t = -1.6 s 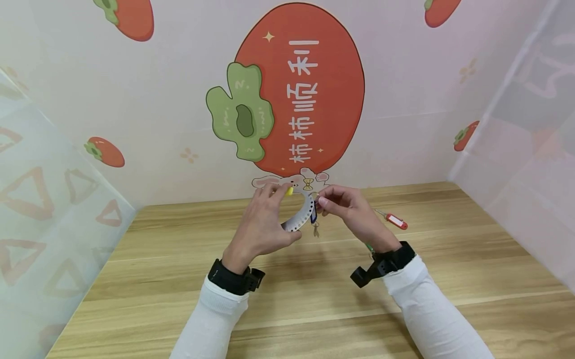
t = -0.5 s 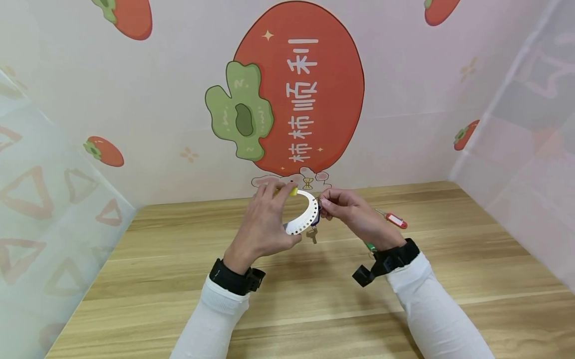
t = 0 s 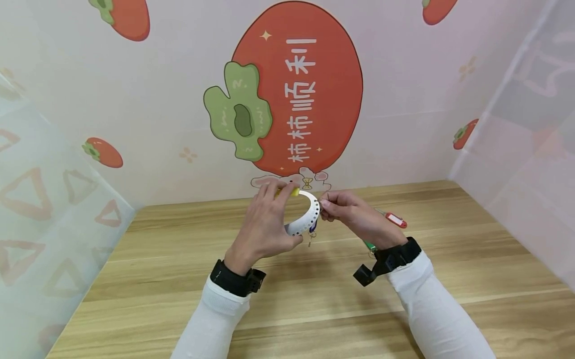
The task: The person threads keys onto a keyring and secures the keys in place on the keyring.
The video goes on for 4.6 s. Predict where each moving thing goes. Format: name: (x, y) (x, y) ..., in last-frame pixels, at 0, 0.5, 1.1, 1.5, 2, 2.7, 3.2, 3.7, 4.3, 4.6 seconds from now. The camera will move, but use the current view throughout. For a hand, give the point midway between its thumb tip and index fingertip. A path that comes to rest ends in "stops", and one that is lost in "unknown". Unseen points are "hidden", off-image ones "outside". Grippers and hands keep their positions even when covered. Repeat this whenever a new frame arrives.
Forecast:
key with blue tag: (313, 227) (310, 224) (308, 224) (314, 219) (316, 208) (316, 212) (320, 218) (311, 217) (317, 223) (319, 223)
right hand: (316, 210) (311, 207) (308, 208) (311, 209) (313, 196) (315, 206) (315, 212) (309, 205) (313, 212) (316, 215)

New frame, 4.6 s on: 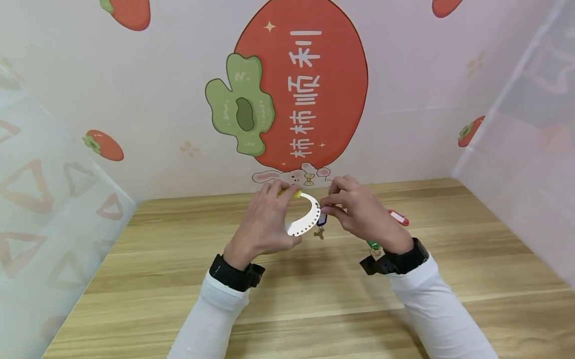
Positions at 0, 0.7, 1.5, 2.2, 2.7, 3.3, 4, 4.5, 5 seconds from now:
right hand: (318, 212) (318, 212) (316, 213) (318, 210) (317, 211) (317, 211) (323, 205) (353, 203) (358, 207)

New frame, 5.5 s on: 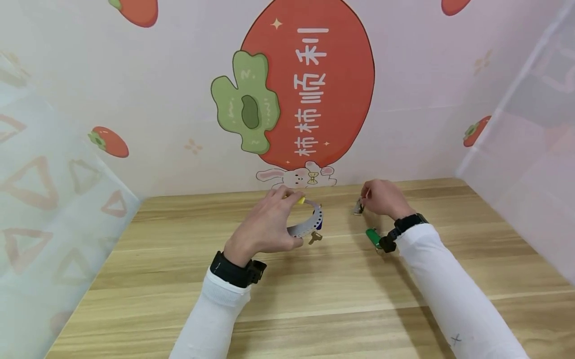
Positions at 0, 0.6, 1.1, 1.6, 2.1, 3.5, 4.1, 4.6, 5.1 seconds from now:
key with black tag: (359, 205) (359, 205) (360, 205) (356, 203) (353, 198) (330, 210) (328, 215) stops
right hand: (360, 201) (362, 197) (363, 200) (359, 195) (352, 188) (328, 195) (324, 202) stops

